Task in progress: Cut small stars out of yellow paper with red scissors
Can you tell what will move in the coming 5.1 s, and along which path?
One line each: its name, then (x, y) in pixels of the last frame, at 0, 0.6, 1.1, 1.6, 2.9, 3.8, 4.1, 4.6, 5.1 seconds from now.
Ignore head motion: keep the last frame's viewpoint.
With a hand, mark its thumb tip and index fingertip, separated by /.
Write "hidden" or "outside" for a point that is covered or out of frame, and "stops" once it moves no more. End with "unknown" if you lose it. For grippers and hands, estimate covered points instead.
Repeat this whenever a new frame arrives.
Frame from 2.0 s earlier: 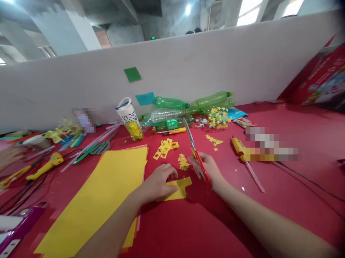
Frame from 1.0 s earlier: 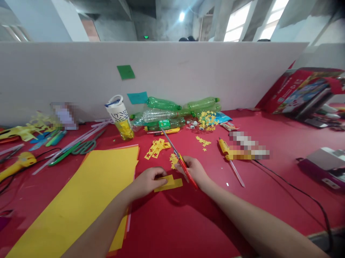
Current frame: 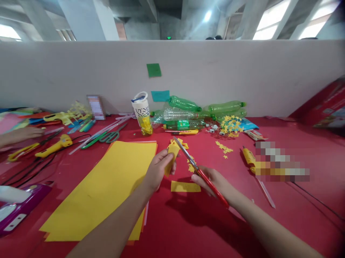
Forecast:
red-handled scissors: (197, 169) (196, 177) (196, 177) (196, 177) (197, 177) (196, 180) (197, 180) (196, 177) (197, 172)
yellow paper strip: (171, 156) (167, 159) (166, 160) (166, 160) (174, 166) (177, 165) (176, 165) (161, 163) (170, 157)
left hand: (173, 154)/(174, 160) (170, 153)/(172, 159) (170, 153)/(171, 160) (169, 153)/(172, 160) (168, 154)/(168, 161) (168, 153)/(170, 161) (167, 153)/(170, 159) (162, 149)/(163, 153) (180, 162)/(181, 168)
right hand: (190, 180)/(201, 184) (189, 187)/(201, 192) (188, 185)/(200, 192) (189, 186)/(201, 192) (190, 182)/(198, 193) (188, 183)/(195, 196) (188, 183)/(196, 195) (188, 181)/(199, 193) (193, 176)/(197, 192)

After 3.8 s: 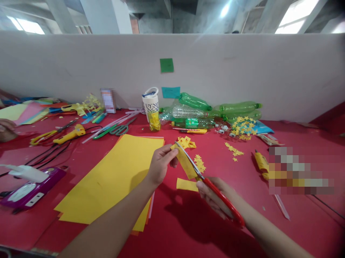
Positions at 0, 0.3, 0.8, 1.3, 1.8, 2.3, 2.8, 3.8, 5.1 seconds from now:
red-handled scissors: (204, 179) (205, 179) (205, 177) (207, 172) (203, 176) (204, 176) (202, 177) stops
yellow paper strip: (186, 163) (185, 162) (170, 159) (179, 153) (163, 150) (164, 146) (168, 148) (161, 147) (160, 146)
left hand: (177, 149)/(179, 157) (177, 149)/(179, 155) (171, 145)/(172, 149) (190, 160)/(189, 166) (173, 146)/(180, 153) (176, 147)/(182, 157) (176, 148)/(179, 146) (174, 145)/(177, 149) (172, 147)/(176, 151)
right hand: (196, 182)/(202, 196) (196, 182)/(203, 195) (196, 179)/(206, 193) (202, 175)/(205, 192) (194, 178)/(202, 193) (194, 178)/(203, 192) (193, 182)/(204, 190) (190, 183)/(201, 195) (195, 182)/(201, 198)

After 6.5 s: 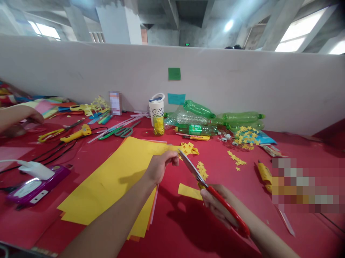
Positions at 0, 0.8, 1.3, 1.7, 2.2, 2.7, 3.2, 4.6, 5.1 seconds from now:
yellow paper strip: (166, 150) (165, 151) (167, 161) (168, 162) (168, 161) (164, 141) (167, 139) (175, 138) (175, 138)
left hand: (175, 153)/(177, 160) (174, 150)/(179, 159) (179, 154)/(183, 170) (181, 156)/(185, 172) (180, 155)/(186, 170) (174, 149)/(176, 155) stops

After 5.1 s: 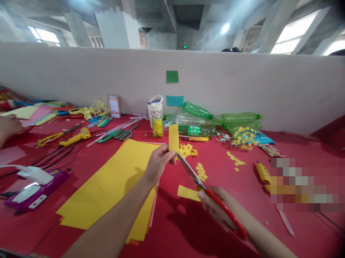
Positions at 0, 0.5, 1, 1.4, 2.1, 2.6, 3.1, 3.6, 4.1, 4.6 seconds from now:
yellow paper strip: (174, 140) (174, 140) (169, 141) (164, 144) (166, 149) (166, 148) (171, 140) (177, 141) (185, 140) (188, 144)
left hand: (174, 152)/(175, 157) (174, 152)/(175, 157) (174, 152)/(175, 156) (176, 154)/(177, 157) (180, 156)/(181, 162) (179, 157)/(180, 162) (174, 152)/(177, 155) stops

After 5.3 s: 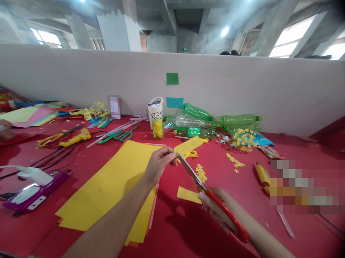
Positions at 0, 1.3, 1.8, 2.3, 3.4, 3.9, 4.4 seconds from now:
yellow paper strip: (188, 146) (180, 142) (179, 142) (180, 142) (191, 155) (191, 164) (191, 168)
left hand: (175, 154)/(176, 158) (177, 157)/(177, 164) (178, 157)/(178, 165) (177, 157)/(177, 164) (176, 152)/(177, 155) (176, 154)/(177, 157) (175, 155)/(176, 159)

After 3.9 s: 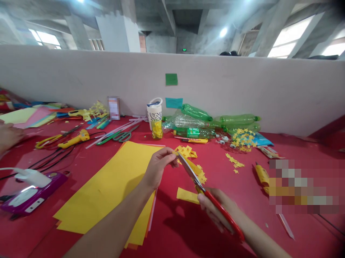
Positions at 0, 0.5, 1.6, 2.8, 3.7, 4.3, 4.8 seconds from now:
red-handled scissors: (203, 190) (205, 190) (204, 191) (204, 191) (223, 166) (238, 163) (220, 169)
yellow paper strip: (190, 165) (190, 168) (185, 171) (192, 153) (203, 174) (211, 164) (196, 174)
left hand: (175, 155)/(176, 158) (174, 156)/(175, 160) (173, 155)/(173, 161) (177, 158)/(179, 167) (192, 168)/(190, 175) (202, 178)/(197, 180) (195, 175)/(193, 183)
right hand: (195, 194)/(204, 207) (195, 192)/(206, 208) (195, 197)/(207, 210) (195, 194)/(205, 209) (210, 177)/(213, 179) (221, 171)/(226, 171) (207, 179)/(212, 179)

